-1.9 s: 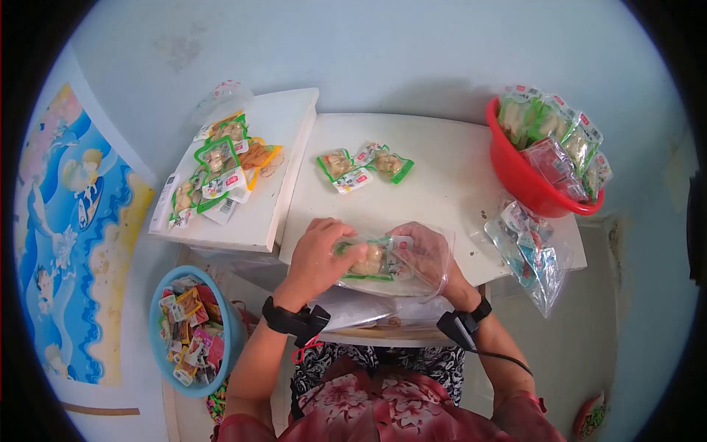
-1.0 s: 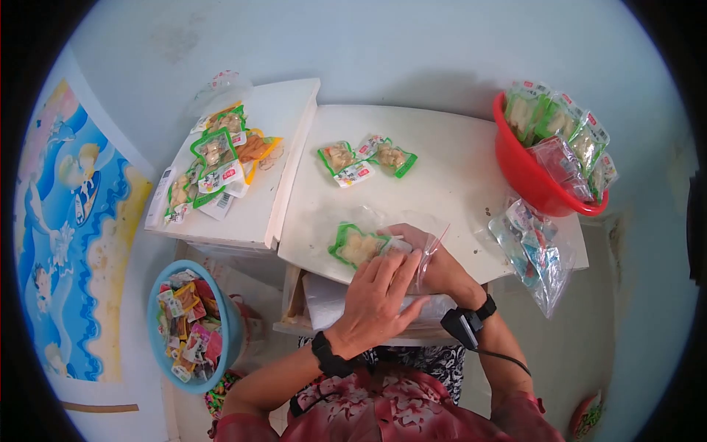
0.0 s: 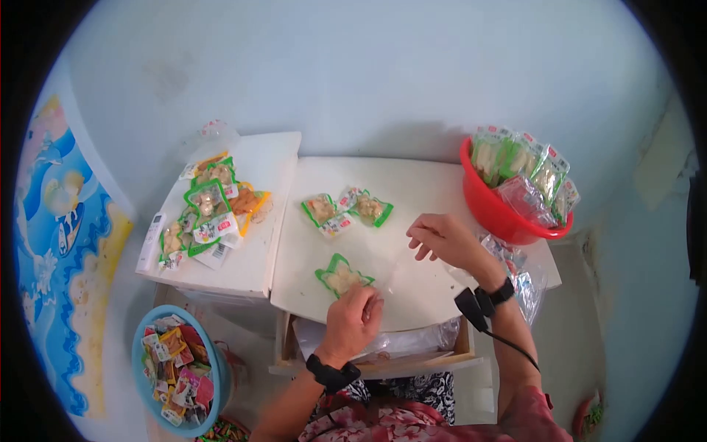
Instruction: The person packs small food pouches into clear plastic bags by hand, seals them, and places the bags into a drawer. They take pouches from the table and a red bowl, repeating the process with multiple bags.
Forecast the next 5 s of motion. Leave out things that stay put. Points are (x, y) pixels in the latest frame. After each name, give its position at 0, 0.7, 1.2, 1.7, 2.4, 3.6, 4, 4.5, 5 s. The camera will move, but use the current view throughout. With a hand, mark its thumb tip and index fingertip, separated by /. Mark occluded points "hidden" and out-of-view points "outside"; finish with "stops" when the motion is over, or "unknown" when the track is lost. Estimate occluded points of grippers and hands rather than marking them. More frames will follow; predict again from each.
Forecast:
clear zip bag: (362, 278) (353, 276) (354, 279) (373, 279) (377, 279) (361, 272) (358, 281) (371, 283) (375, 287)
green-edged snack pouch: (345, 278) (342, 280) (344, 279) (354, 279) (361, 282) hidden hidden hidden (380, 316)
green-edged snack pouch: (367, 206) (363, 207) (421, 220) (464, 293) (409, 280) (355, 270) (351, 276) (369, 272) (374, 285)
left hand: (378, 301)/(375, 296) (376, 300)/(371, 297) (381, 302)/(373, 295) (389, 299)/(383, 295) (402, 309)/(405, 302) (342, 273)/(323, 248) (348, 279)/(330, 273) (349, 282)/(335, 277) (356, 295)/(341, 281)
right hand: (414, 232)/(413, 240) (361, 210)/(364, 182) (415, 220)/(421, 212) (479, 286)/(476, 288) (432, 296)/(419, 296) (390, 278)/(380, 284) (370, 306)/(379, 277) (383, 292)/(380, 288) (392, 282)/(390, 272)

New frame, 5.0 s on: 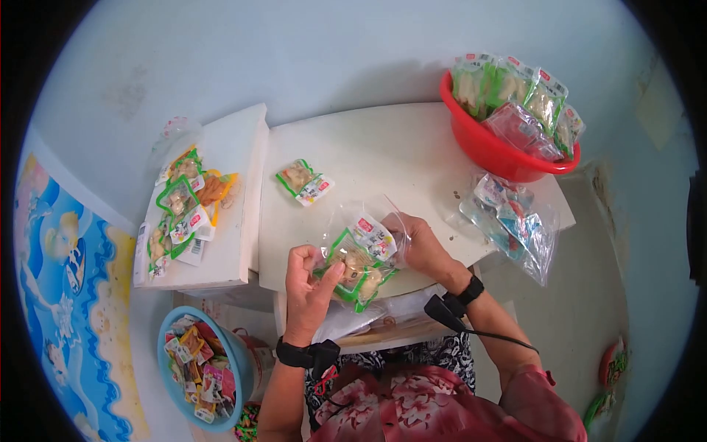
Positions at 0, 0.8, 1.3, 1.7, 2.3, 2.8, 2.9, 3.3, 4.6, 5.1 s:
clear zip bag: (360, 252) (369, 258) (368, 260) (365, 261) (369, 252) (363, 261) (362, 258) (358, 261) (344, 265) (351, 247)
green-edged snack pouch: (370, 284) (376, 282) (370, 279) (369, 281) (373, 274) (369, 280) (369, 279) (362, 282) (355, 286) (367, 262)
green-edged snack pouch: (358, 250) (356, 248) (352, 247) (355, 245) (360, 241) (352, 248) (350, 246) (350, 244) (333, 250) (340, 234)
left hand: (337, 266)/(320, 252) (339, 262)/(324, 239) (343, 276)/(331, 229) (332, 276)/(324, 246) (344, 289)/(350, 276) (343, 288)/(350, 272) (343, 287)/(347, 269) (307, 260)/(298, 251) (324, 293)/(330, 279) (334, 286)/(329, 264)
right hand: (380, 243)/(376, 232) (378, 261)/(383, 251) (380, 267)/(377, 261) (383, 267)/(384, 258) (392, 224)/(394, 232) (381, 250)/(385, 242) (379, 253)/(384, 246) (380, 248)/(389, 244) (372, 271)/(357, 259) (388, 243)/(382, 226)

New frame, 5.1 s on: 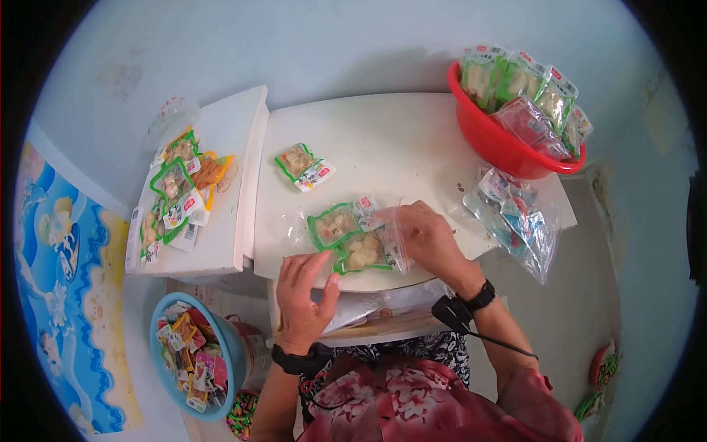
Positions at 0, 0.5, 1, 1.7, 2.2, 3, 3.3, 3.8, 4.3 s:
clear zip bag: (351, 236) (351, 237) (354, 239) (289, 241) (361, 229) (375, 224) (383, 229) (372, 231) (376, 229)
green-edged snack pouch: (340, 222) (342, 223) (350, 223) (348, 219) (348, 217) (351, 207) (360, 209) (354, 212) (354, 212)
left hand: (332, 277)/(328, 253) (335, 281)/(330, 265) (328, 283)/(325, 272) (303, 293)/(293, 271) (299, 287)/(289, 263) (354, 224)/(334, 180) (357, 230)/(346, 184) (320, 225)/(308, 184) (313, 185)/(299, 139)
right hand: (390, 234)/(384, 215) (394, 223)/(405, 212) (411, 197)/(408, 194) (289, 157)/(280, 159) (426, 160)/(419, 163) (402, 262)/(412, 236) (410, 269)/(417, 243) (424, 245)/(433, 226) (434, 240)/(441, 222)

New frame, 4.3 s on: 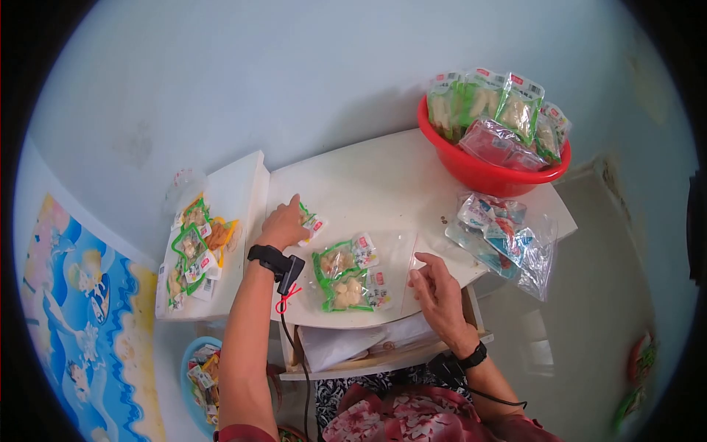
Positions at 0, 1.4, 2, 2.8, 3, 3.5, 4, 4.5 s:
clear zip bag: (360, 272) (371, 270) (365, 270) (359, 282) (357, 281) (346, 279) (360, 277) (363, 279)
green-edged snack pouch: (356, 293) hidden (346, 291) (343, 300) (341, 298) (339, 289) (350, 295) (350, 295)
green-edged snack pouch: (306, 221) (443, 301) (457, 295) (352, 265) (346, 259) stops
left hand: (309, 237)/(294, 198) (409, 309)/(390, 291) (397, 292)/(392, 291) (393, 309)/(395, 305) (394, 316)/(398, 308) (359, 312)/(356, 304) (225, 308)/(222, 303) (196, 254)/(165, 227)
right hand: (412, 276)/(418, 258) (464, 299)/(454, 297) (482, 297)/(470, 295) (379, 275)/(372, 281) (358, 269)/(351, 268) (404, 286)/(396, 273) (430, 293)/(426, 291) (426, 297)/(422, 295)

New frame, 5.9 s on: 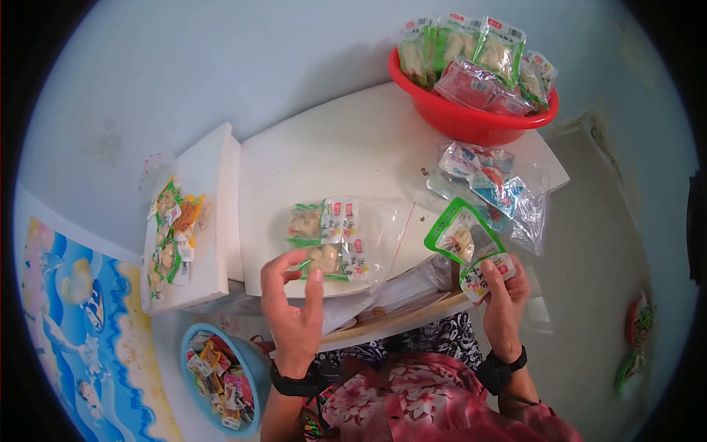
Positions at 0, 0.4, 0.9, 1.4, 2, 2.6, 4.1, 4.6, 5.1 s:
clear zip bag: (345, 241) (343, 241) (337, 245) (332, 247) (327, 249) (321, 251) (286, 206) (304, 216) (308, 219)
green-edged snack pouch: (330, 260) (330, 260) (313, 262) (300, 265) hidden hidden hidden hidden hidden
green-edged snack pouch: (470, 249) (409, 264) (376, 260) (353, 265) (311, 259) (300, 250) hidden hidden hidden
left hand: (318, 273)/(301, 254) (373, 288)/(362, 273) (358, 286)/(348, 280) (362, 290)/(359, 282) (364, 293)/(361, 285) (359, 299)/(355, 291) (222, 223)/(227, 211) (239, 221)/(245, 209) (242, 218)/(244, 200)
right hand: (489, 264)/(484, 267) (431, 272)/(424, 271) (392, 261)/(387, 260) (372, 265)/(368, 267) (325, 271)/(325, 239) (324, 270)/(331, 272) (310, 149)/(309, 143) (333, 229)/(339, 154) (331, 190)/(328, 189)

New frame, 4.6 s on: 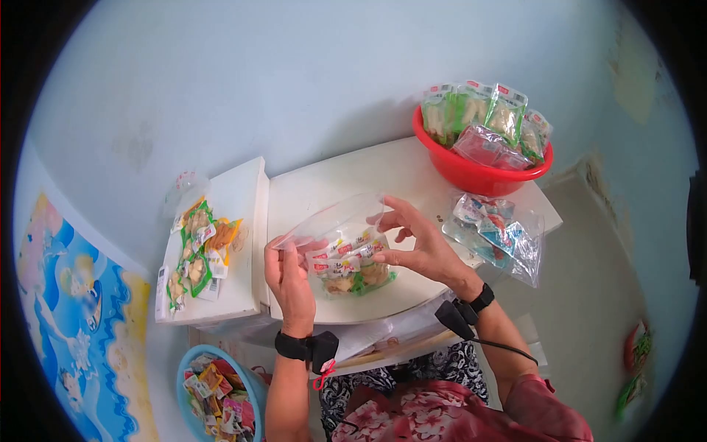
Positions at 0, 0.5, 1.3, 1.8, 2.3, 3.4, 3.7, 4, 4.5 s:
clear zip bag: (342, 248) (352, 247) (345, 255) (347, 256) (348, 260) (351, 284) (357, 287) (356, 299) (403, 274)
left hand: (288, 244)/(294, 235) (298, 240)/(299, 226) (282, 247)/(293, 243) (319, 273)/(321, 269) (314, 277)/(297, 255) (332, 309)/(317, 293) (336, 302)/(325, 282) (346, 312)/(333, 293) (387, 298)/(372, 291)
right hand: (376, 257)/(381, 198) (382, 224)/(377, 223) (379, 271)/(375, 255) (382, 249)/(375, 255) (381, 247)/(396, 266) (392, 277)/(380, 266) (382, 301)/(376, 269) (376, 309)/(361, 276) (435, 298)/(428, 262)

